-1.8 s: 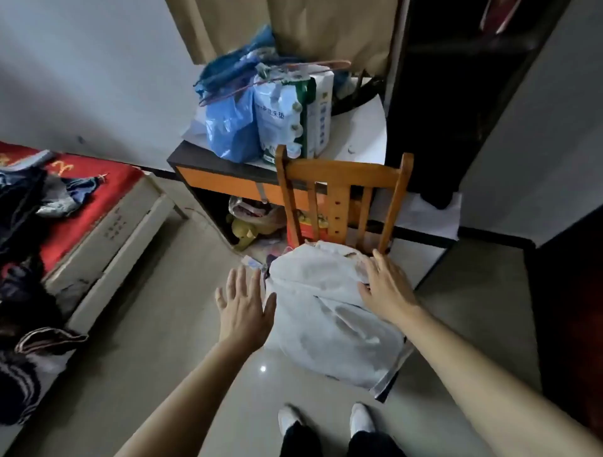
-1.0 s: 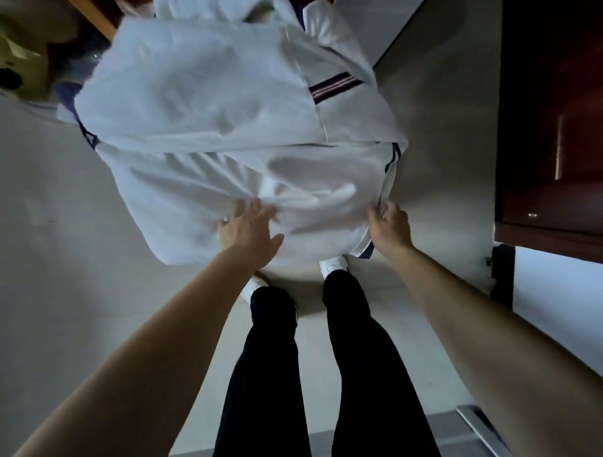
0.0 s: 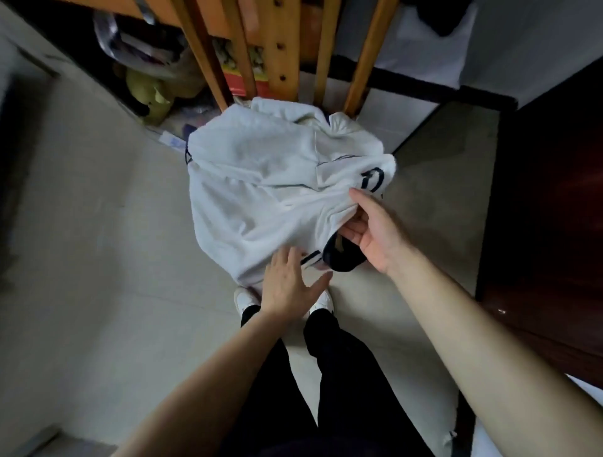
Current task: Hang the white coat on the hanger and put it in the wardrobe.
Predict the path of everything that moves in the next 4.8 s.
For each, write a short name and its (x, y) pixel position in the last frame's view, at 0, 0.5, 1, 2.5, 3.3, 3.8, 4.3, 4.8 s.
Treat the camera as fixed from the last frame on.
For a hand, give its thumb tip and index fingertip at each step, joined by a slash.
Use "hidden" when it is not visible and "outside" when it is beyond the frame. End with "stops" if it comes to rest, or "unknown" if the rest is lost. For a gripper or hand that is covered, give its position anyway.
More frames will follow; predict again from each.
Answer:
white coat with navy collar: (287, 188) (161, 137) outside hidden hidden hidden hidden outside
left hand: (329, 274)/(304, 258) outside unknown
right hand: (347, 193)/(343, 193) (176, 46)/(195, 57) outside unknown

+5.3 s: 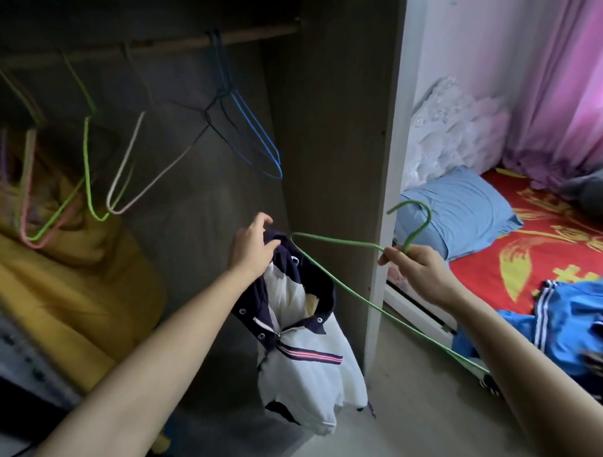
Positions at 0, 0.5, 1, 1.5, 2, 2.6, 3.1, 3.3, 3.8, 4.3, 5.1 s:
white coat with navy collar: (306, 349) (258, 336) (273, 341) (290, 317) (293, 318) (288, 332) (282, 319) (277, 317) (290, 325) (294, 323) (312, 309)
green wire hanger: (391, 278) (367, 293) (318, 276) (321, 281) (332, 251) (313, 248) (294, 224) (271, 239) (284, 247) (301, 248) (292, 226)
left hand: (279, 241)/(270, 224) (259, 230)/(256, 221) (248, 234)/(235, 216) (252, 211)/(260, 214) (262, 194)/(263, 190) (292, 212)/(292, 216) (261, 190)/(261, 204) (250, 212)/(248, 211) (262, 212)/(262, 226) (262, 206)/(264, 227) (246, 224)/(246, 212)
right hand: (388, 246)/(380, 264) (361, 255)/(366, 279) (308, 227)/(304, 250) (306, 230)/(299, 248) (333, 198)/(320, 220) (342, 224)/(337, 235) (357, 287)/(356, 292) (394, 261)/(388, 253) (329, 227)/(322, 217) (316, 234)/(315, 233) (302, 207)/(307, 213)

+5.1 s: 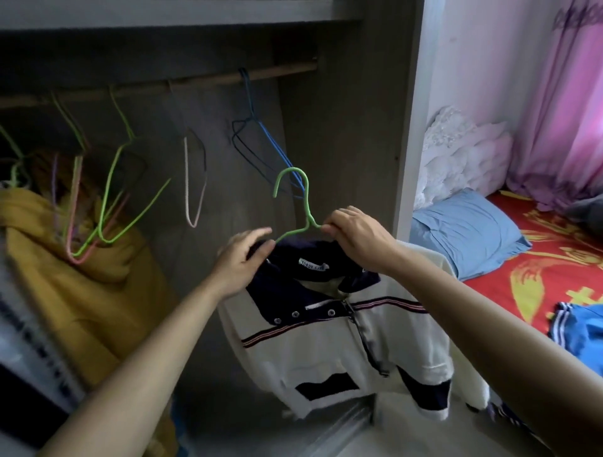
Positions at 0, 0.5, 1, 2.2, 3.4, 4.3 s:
white coat with navy collar: (334, 325) (344, 326) (323, 317) (340, 192) (312, 197) (305, 238)
green wire hanger: (311, 245) (339, 218) (338, 204) (322, 110) (308, 109) hidden
left hand: (272, 242)/(270, 231) (299, 214)/(302, 217) (302, 203)/(301, 204) (273, 123)/(267, 100) (250, 107)/(241, 81) (514, 363)/(519, 302)
right hand: (325, 227)/(329, 232) (365, 196)/(358, 198) (364, 204)/(387, 217) (343, 107)/(346, 106) (336, 138)/(335, 124) outside

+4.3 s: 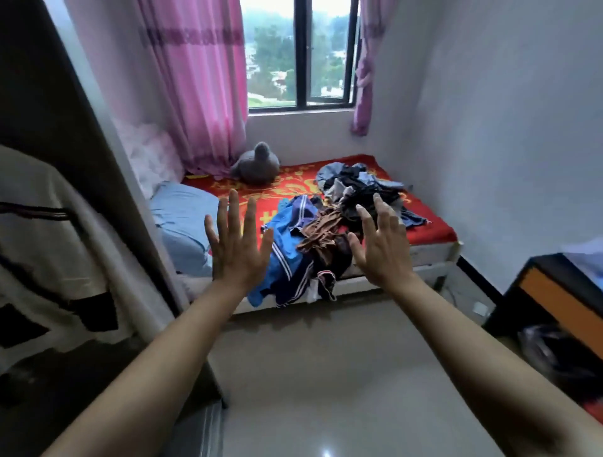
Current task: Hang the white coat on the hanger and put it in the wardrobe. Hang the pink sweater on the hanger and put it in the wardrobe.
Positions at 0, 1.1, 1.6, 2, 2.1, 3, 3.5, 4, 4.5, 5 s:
left hand: (269, 230)/(252, 203) outside outside outside outside outside outside outside (587, 433)/(590, 438) outside
right hand: (352, 239)/(362, 212) outside outside outside outside outside outside outside outside outside

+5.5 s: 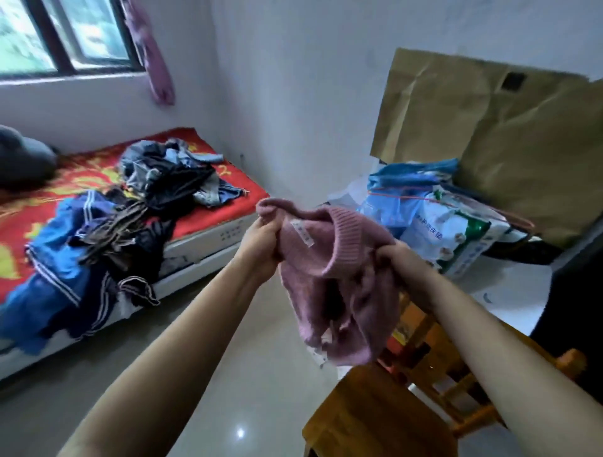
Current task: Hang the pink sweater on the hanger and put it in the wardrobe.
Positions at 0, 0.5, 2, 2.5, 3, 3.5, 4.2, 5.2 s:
pink knitted sweater: (337, 278) (137, 413) hidden hidden hidden hidden hidden hidden
left hand: (288, 214)/(292, 212) (124, 267)/(134, 265) unknown
right hand: (372, 260)/(361, 255) (180, 308)/(159, 261) unknown

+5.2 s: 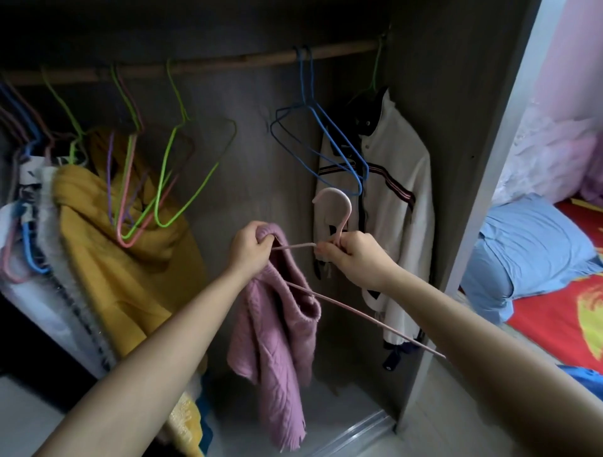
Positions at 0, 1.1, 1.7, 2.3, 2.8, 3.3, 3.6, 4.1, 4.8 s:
pink knitted sweater: (275, 335) (282, 309) (278, 322) (289, 314) (294, 316) (316, 318) (326, 310) (340, 318) (328, 308)
pale pink wire hanger: (339, 278) (321, 280) (318, 258) (301, 229) (273, 231) (272, 232) (296, 244) (328, 235) (339, 247)
left hand: (266, 235)/(267, 229) (270, 206)/(251, 237) (327, 203)/(287, 227) (290, 185)/(276, 206) (254, 192)/(242, 220) (253, 199)/(240, 215) (298, 212)/(280, 230) (335, 225)/(336, 213) (307, 194)/(304, 187)
right hand: (320, 242)/(324, 257) (306, 232)/(306, 256) (343, 249)/(347, 265) (330, 305)/(329, 272) (373, 280)/(382, 277) (391, 266)/(405, 266) (377, 249)/(396, 245) (358, 226)/(357, 221) (361, 240)/(352, 238)

